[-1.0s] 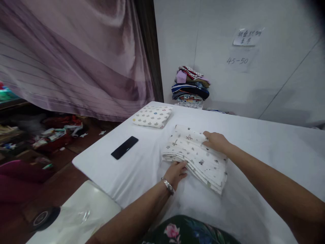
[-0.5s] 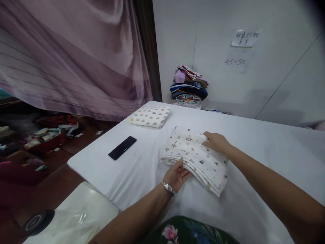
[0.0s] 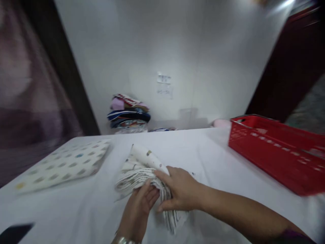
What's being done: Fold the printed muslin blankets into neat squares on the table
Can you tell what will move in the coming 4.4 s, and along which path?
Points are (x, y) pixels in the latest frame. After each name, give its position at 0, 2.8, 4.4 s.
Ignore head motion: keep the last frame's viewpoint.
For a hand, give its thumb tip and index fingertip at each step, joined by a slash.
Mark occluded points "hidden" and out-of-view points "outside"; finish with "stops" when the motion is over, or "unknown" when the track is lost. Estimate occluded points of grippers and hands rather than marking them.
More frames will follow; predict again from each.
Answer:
cream mushroom-print muslin blanket: (66, 163) (66, 163) (104, 154)
left hand: (152, 182)/(152, 181) (156, 220)/(155, 226) (91, 156)/(95, 149)
right hand: (160, 213)/(155, 173) (197, 224)/(189, 223) (153, 196)/(149, 195)

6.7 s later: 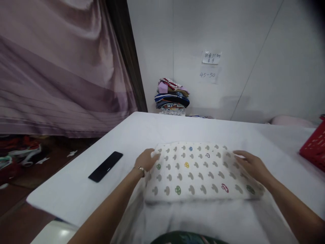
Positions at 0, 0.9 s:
left hand: (159, 155)/(155, 153) (152, 160)/(154, 160)
right hand: (236, 158)/(234, 154) (245, 170)/(240, 167)

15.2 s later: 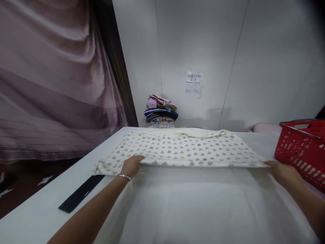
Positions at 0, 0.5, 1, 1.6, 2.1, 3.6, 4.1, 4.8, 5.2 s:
cream mushroom-print muslin blanket: (182, 149) (203, 197) (193, 198) (172, 197) (171, 180) (166, 189) stops
left hand: (137, 163)/(144, 158) (139, 243)/(154, 231) (84, 225)/(102, 208) (85, 193)/(97, 184) (132, 150)/(129, 149) (122, 173)/(127, 170) (126, 183)/(130, 183) (122, 187)/(128, 184) (110, 181)/(118, 176)

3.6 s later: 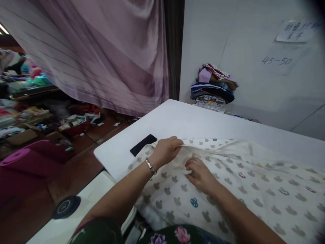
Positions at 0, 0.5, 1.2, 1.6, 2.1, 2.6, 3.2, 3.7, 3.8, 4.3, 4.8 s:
cream mushroom-print muslin blanket: (231, 186) (237, 192) (239, 195) (240, 194) (243, 197) (248, 202) (249, 204) (251, 206) (252, 205) (257, 208) (266, 209)
left hand: (180, 146)/(183, 145) (185, 158)/(186, 158) (183, 161)/(187, 160) (173, 152)/(180, 150) (168, 139)/(172, 136) (168, 140)/(171, 138) (168, 141)/(172, 139) (166, 144)/(171, 143) (166, 144)/(170, 143) (194, 158)/(192, 148) (202, 155)/(201, 156)
right hand: (188, 174)/(188, 173) (189, 169)/(183, 168) (185, 158)/(185, 159) (188, 157)/(189, 157) (195, 156)/(190, 154) (205, 149)/(204, 142) (205, 151)/(206, 153) (209, 152)/(210, 154) (209, 153)/(208, 155) (205, 162)/(204, 164) (210, 158)/(207, 149)

